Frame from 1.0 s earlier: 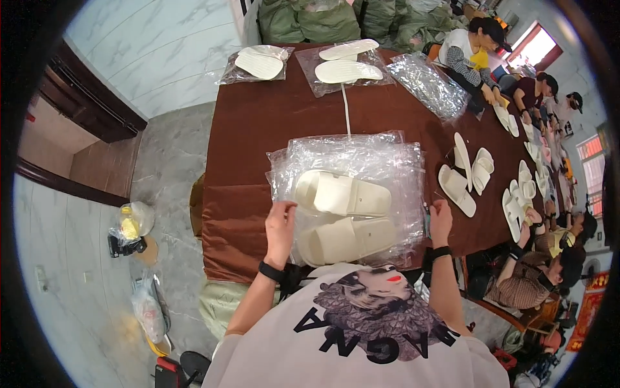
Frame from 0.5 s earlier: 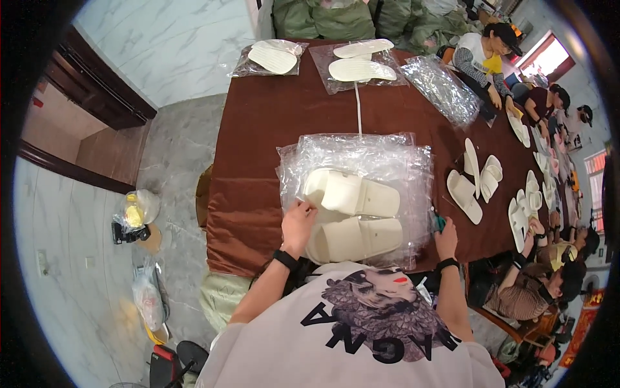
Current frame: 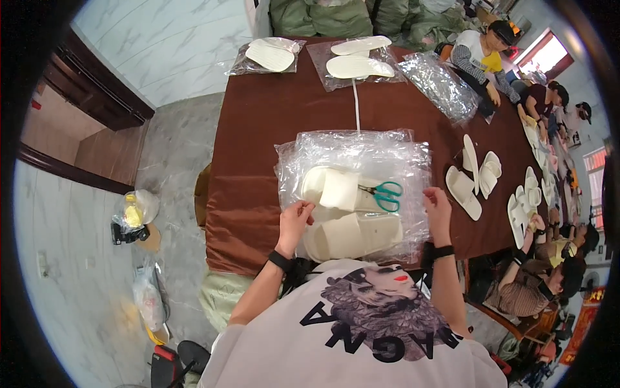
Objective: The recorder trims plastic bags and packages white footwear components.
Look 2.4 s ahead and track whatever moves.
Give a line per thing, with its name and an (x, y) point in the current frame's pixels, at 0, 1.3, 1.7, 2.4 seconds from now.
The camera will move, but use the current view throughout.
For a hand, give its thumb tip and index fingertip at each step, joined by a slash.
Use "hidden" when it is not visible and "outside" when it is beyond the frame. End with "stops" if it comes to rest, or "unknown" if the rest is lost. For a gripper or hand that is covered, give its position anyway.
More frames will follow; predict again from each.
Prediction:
green-handled scissors: (384, 195) (352, 210) (387, 195) (419, 213)
left hand: (312, 207)/(313, 208) (318, 205)/(319, 203) (272, 192)/(277, 191) (162, 190)/(157, 186)
right hand: (427, 198)/(425, 193) (357, 221)/(352, 197) (388, 203)/(390, 182) (421, 216)/(422, 202)

